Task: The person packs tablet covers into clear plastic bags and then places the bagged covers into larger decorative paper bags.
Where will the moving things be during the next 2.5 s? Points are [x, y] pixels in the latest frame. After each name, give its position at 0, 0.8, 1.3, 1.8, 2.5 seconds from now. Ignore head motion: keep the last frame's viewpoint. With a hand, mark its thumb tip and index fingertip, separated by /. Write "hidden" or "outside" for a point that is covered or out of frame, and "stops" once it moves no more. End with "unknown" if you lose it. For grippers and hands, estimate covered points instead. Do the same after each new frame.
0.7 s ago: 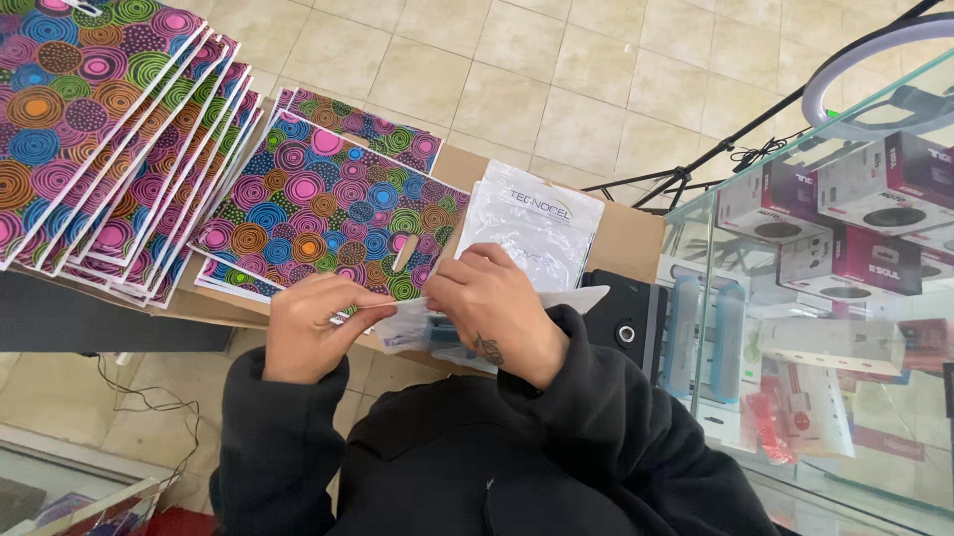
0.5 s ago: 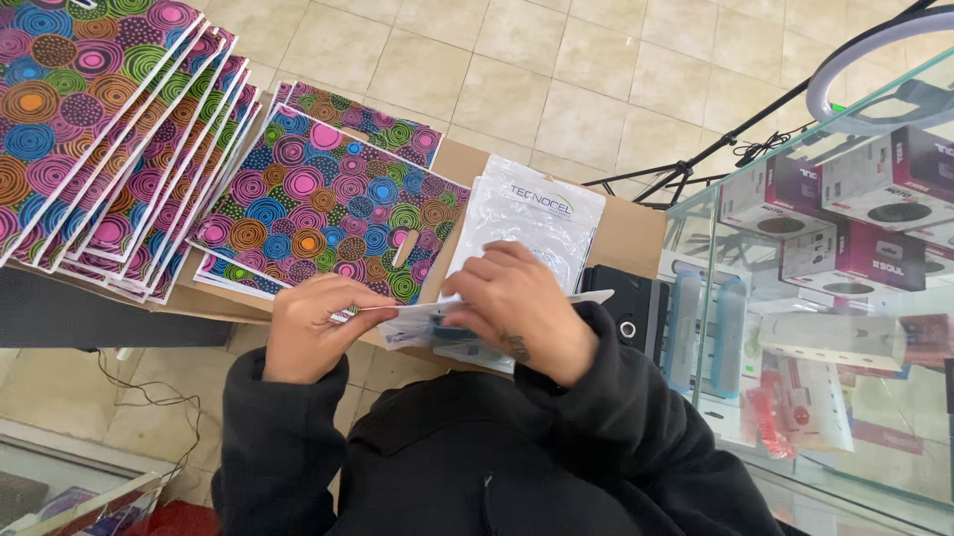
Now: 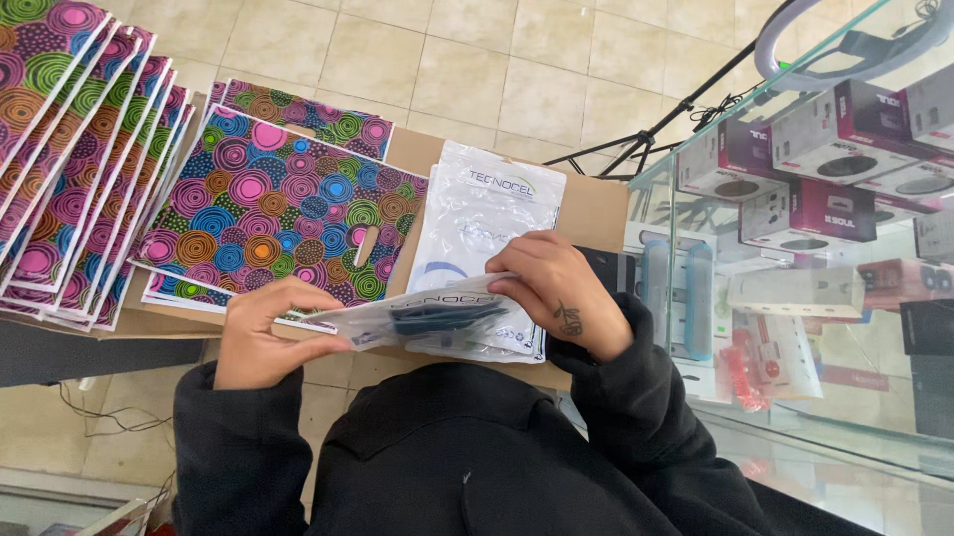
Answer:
blue tablet cover in clear plastic bag: [435, 313] [448, 236] [545, 173] [550, 217] [499, 229]
colorful circle-patterned bag: [280, 211] [280, 211] [280, 211] [267, 206] [230, 191]
left hand: [352, 341]/[342, 306] [406, 248]/[408, 251] [383, 275]/[377, 271] [377, 295]/[375, 295] [386, 320]/[393, 291]
right hand: [488, 283]/[495, 280] [502, 276]/[480, 234] [556, 231]/[553, 208] [570, 272]/[578, 243] [477, 269]/[509, 254]

